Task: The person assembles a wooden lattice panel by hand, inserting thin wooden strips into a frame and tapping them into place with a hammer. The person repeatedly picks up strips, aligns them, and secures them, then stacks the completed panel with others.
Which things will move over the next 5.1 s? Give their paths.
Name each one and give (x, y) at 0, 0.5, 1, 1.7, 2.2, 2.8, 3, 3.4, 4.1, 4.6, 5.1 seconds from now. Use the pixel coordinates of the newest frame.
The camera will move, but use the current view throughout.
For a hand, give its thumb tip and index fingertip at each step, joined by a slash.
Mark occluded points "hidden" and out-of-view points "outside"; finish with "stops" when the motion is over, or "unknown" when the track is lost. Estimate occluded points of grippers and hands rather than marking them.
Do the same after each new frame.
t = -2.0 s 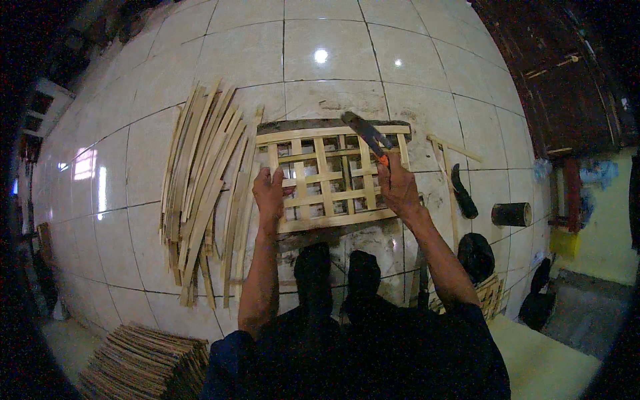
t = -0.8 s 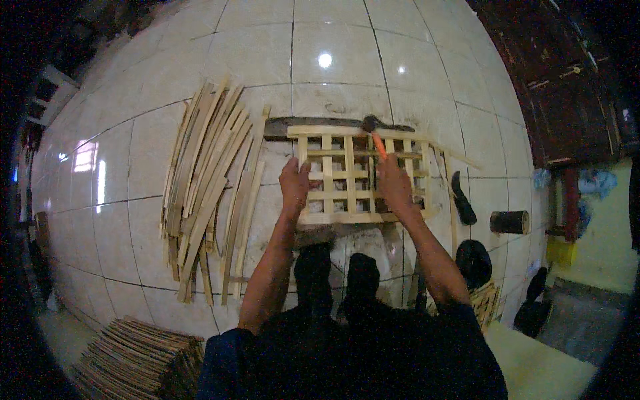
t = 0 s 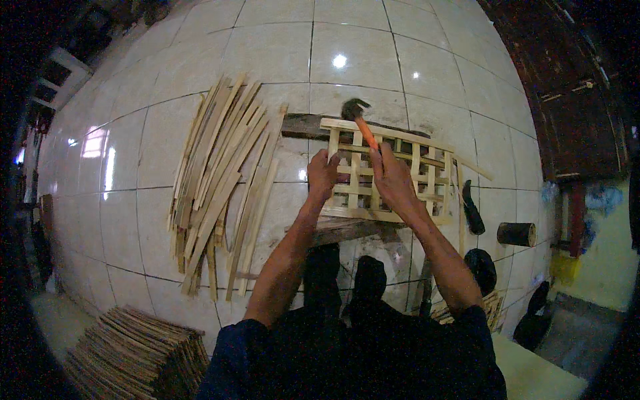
woven bamboo lattice panel: (386, 173) (383, 173) (388, 172) (377, 174) (401, 227) (474, 206) (470, 194) (465, 198) (445, 168) (465, 163) (280, 161)
claw hammer with orange handle: (367, 134) (362, 122) (369, 134) (409, 261) stops
left hand: (337, 153)/(336, 159) (341, 156)/(336, 162) (344, 154)/(337, 158) (293, 150)/(294, 158) (277, 175)/(305, 171) (339, 269)/(350, 250) (345, 272)/(350, 256) (343, 275)/(336, 259) (176, 238)/(198, 214) (200, 211)/(216, 207) (247, 196)/(240, 153)
right hand: (373, 151)/(379, 155) (368, 141)/(376, 144) (365, 147)/(369, 155) (429, 261)/(435, 253) (452, 180)/(466, 167) (477, 246)/(478, 239) (477, 239)/(477, 240) (470, 244)/(469, 243) (474, 231)/(474, 221) (480, 223)/(478, 214) (366, 215)/(363, 185)

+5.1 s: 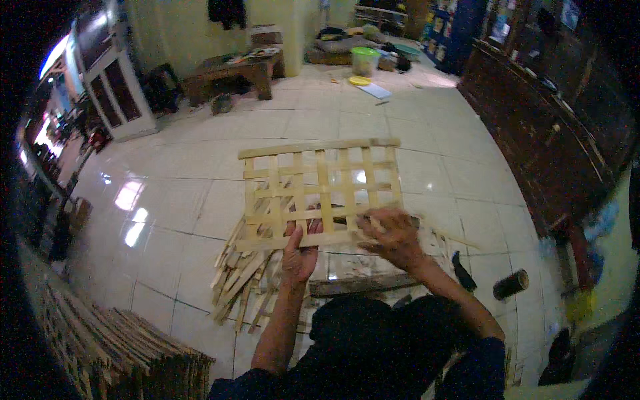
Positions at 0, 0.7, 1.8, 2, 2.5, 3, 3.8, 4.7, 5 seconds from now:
woven bamboo lattice panel: (322, 194) (268, 177) (62, 332) hidden hidden hidden hidden hidden hidden
woven bamboo lattice panel: hidden hidden hidden hidden hidden hidden (487, 379) (480, 384) (534, 335)
left hand: (298, 227)/(296, 207) (251, 223)/(272, 209) unknown
right hand: (364, 246)/(360, 221) (356, 159)/(363, 173) (300, 220)/(293, 196) (305, 223)/(299, 200) (307, 229)/(296, 210) (341, 198)/(334, 181) (459, 338)/(460, 340) (478, 371)/(484, 376) (516, 347)/(524, 344)

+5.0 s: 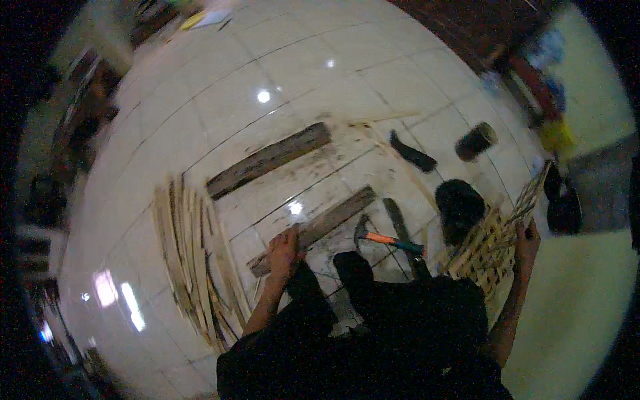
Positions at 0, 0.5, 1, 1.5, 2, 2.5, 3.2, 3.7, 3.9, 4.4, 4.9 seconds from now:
woven bamboo lattice panel: (528, 198) (280, 197) (279, 197) (282, 197) (281, 194) (287, 194) (283, 194) (283, 194) (283, 194) (284, 193) (287, 199)
thin bamboo strip: hidden hidden hidden hidden hidden hidden (213, 289) (254, 291) (286, 275) (313, 242) (310, 237)
dark wooden plank: (313, 231) (305, 247) (303, 240) stops
left hand: (300, 251)/(295, 228) (295, 266)/(286, 248) (246, 246)/(245, 244) (244, 242)/(250, 243) (245, 238)/(251, 237) (248, 241)/(246, 239) (205, 283)/(201, 279) (253, 266)/(251, 260) (308, 253)/(304, 243) (241, 227)/(238, 227) (238, 234)/(239, 233)
right hand: (515, 219)/(521, 210) (335, 216)/(313, 221) (331, 216)/(311, 207) (361, 187)/(362, 188) (356, 181)/(361, 185) (364, 179)/(366, 180) (381, 169)/(380, 167) (352, 184)/(350, 179) (330, 212)/(330, 207) (371, 203)/(376, 196) (370, 195)/(370, 188)

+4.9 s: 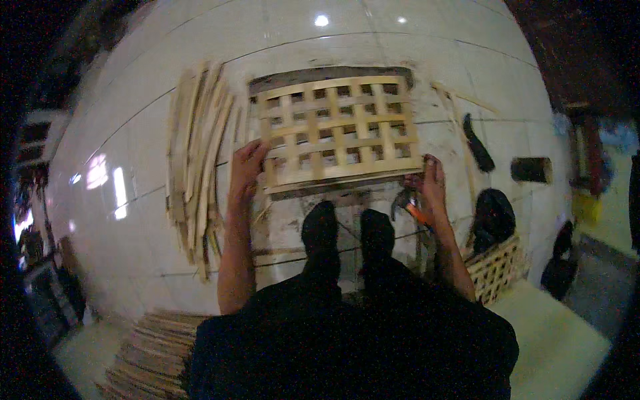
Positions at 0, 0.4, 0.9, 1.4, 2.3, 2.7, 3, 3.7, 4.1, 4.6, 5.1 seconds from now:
thin bamboo strip: hidden hidden hidden hidden hidden hidden hidden (184, 177) (316, 159) (347, 173) (350, 174)
left hand: (269, 148)/(269, 146) (265, 148)/(267, 145) (268, 151)/(269, 149) (273, 153)/(274, 152) (277, 156)/(277, 153) (242, 164)/(235, 159) (207, 175)/(199, 169) (192, 167)/(189, 165) (304, 164)/(306, 153) (349, 180)/(353, 164) (351, 184)/(358, 167)
right hand: (427, 166)/(426, 159) (432, 152)/(431, 149) (416, 154)/(418, 153) (422, 154)/(423, 153) (423, 153)/(424, 154) (432, 148)/(431, 147) (443, 149)/(440, 148) (441, 152)/(438, 149) (412, 135)/(408, 125) (427, 158)/(425, 157) (427, 163)/(427, 161)

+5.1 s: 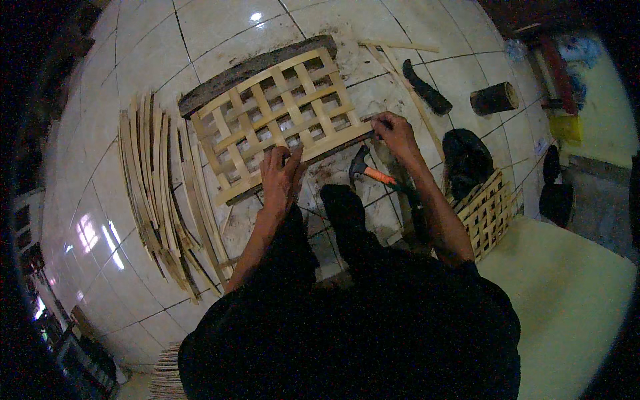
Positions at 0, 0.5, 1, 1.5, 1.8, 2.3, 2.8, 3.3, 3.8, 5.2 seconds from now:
left hand: (300, 167)/(301, 148) (300, 165)/(299, 148) (301, 163)/(296, 151) (308, 162)/(304, 146) (316, 161)/(308, 139) (337, 147)/(339, 132) (333, 146)/(335, 132) (335, 147)/(339, 131) (346, 143)/(347, 129) (347, 145)/(346, 130)
right hand: (374, 123)/(375, 121) (373, 123)/(374, 120) (379, 117)/(381, 113) (371, 128)/(371, 118) (368, 131)/(369, 119) (377, 126)/(377, 121) (373, 129)/(374, 126) (374, 130)/(375, 128) (373, 130)/(374, 128) (463, 156)/(468, 156)

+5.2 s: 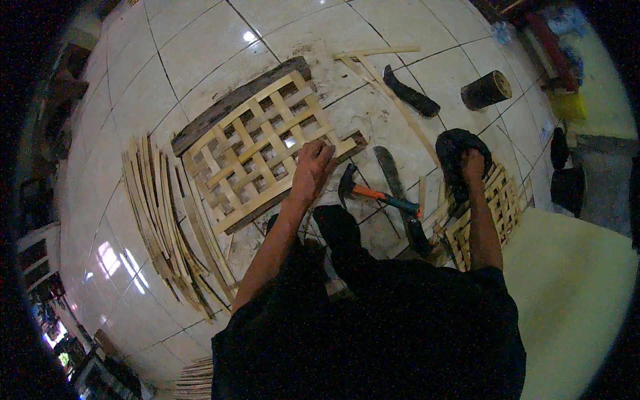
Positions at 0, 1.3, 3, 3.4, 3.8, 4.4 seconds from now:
claw hammer with orange handle: (371, 193) (371, 193) (370, 174) (375, 164) stops
right hand: (472, 157)/(478, 156) (353, 155)/(360, 138) (373, 186)/(374, 179) (375, 190)/(378, 173) (373, 179)/(379, 173) (371, 178)/(375, 176)

